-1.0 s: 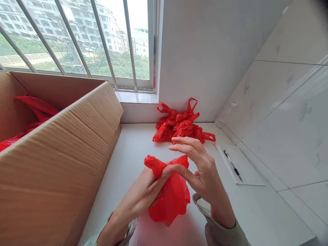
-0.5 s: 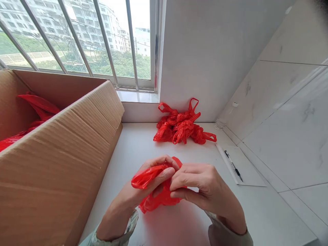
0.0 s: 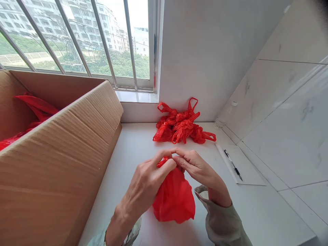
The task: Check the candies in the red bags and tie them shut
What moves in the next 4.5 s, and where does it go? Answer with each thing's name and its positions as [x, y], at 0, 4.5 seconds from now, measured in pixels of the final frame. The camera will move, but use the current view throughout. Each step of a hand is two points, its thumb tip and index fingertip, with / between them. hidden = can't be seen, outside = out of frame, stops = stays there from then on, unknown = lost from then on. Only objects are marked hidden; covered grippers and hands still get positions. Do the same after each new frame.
red plastic bag: [173, 195] [22, 118]
red plastic bag: [162, 135] [156, 141]
left hand: [166, 168]/[173, 176] [132, 191]/[139, 174]
right hand: [173, 157]/[162, 158] [161, 145]/[156, 143]

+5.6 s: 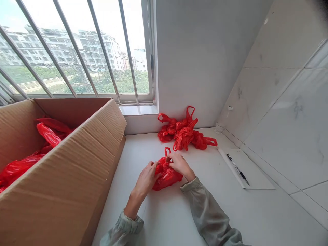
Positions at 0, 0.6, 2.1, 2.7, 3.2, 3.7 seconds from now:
red plastic bag: [166, 174] [161, 166] [161, 177] [158, 180] [175, 182] [170, 169]
left hand: [158, 173]/[161, 168] [149, 156]/[143, 168] [153, 164]/[151, 168] [137, 169]/[140, 179] [168, 182]/[170, 192] [140, 183]/[150, 180]
right hand: [170, 166]/[166, 164] [177, 154]/[176, 153] [165, 163]/[163, 169] [171, 180]/[166, 160] unknown

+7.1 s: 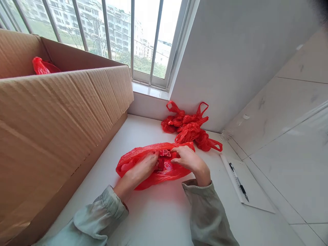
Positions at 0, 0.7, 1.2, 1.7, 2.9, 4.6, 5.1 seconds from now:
red wrapped candies: [165, 156] [158, 158] [158, 159] [156, 157] [156, 156] [157, 160] [157, 160]
left hand: [156, 162]/[156, 165] [160, 157]/[154, 159] [159, 156]/[154, 160] [152, 150]/[153, 153] [152, 159]/[158, 152] [159, 156]/[157, 156] unknown
right hand: [174, 161]/[171, 160] [162, 155]/[162, 158] [165, 153]/[165, 158] [166, 153]/[165, 158] [162, 159]/[158, 152] [160, 156]/[159, 160] [161, 155]/[160, 161]

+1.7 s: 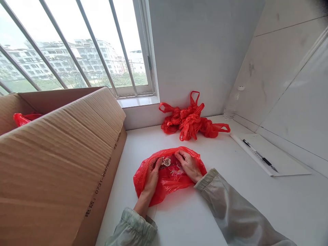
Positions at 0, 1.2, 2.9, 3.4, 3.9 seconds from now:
left hand: [160, 158]/[163, 160] [164, 166]/[168, 157] [169, 161]/[168, 161] unknown
right hand: [176, 154]/[176, 161] [174, 162]/[168, 157] [170, 160]/[171, 165] [171, 159]/[172, 165] [172, 158]/[173, 161]

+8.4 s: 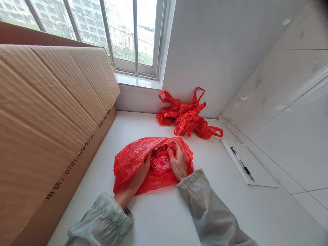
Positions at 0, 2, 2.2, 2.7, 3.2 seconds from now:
red wrapped candies: [161, 157] [163, 158] [163, 158] [162, 152] [162, 150]
right hand: [170, 148]/[169, 142] [171, 146]/[169, 153] [172, 145]/[171, 153] [171, 146]/[169, 145] [168, 148]/[169, 145]

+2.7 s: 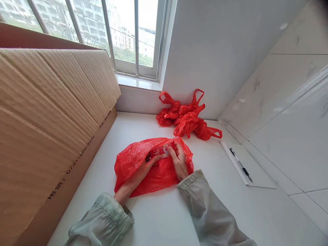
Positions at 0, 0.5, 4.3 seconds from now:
red plastic bag: [153, 169] [153, 169] [167, 167]
red wrapped candies: [161, 152] [162, 150] [155, 163]
left hand: [160, 155]/[159, 154] [161, 156]/[160, 155] [108, 168]/[121, 172]
right hand: [171, 147]/[169, 145] [168, 148]/[169, 146] [226, 133]/[220, 126]

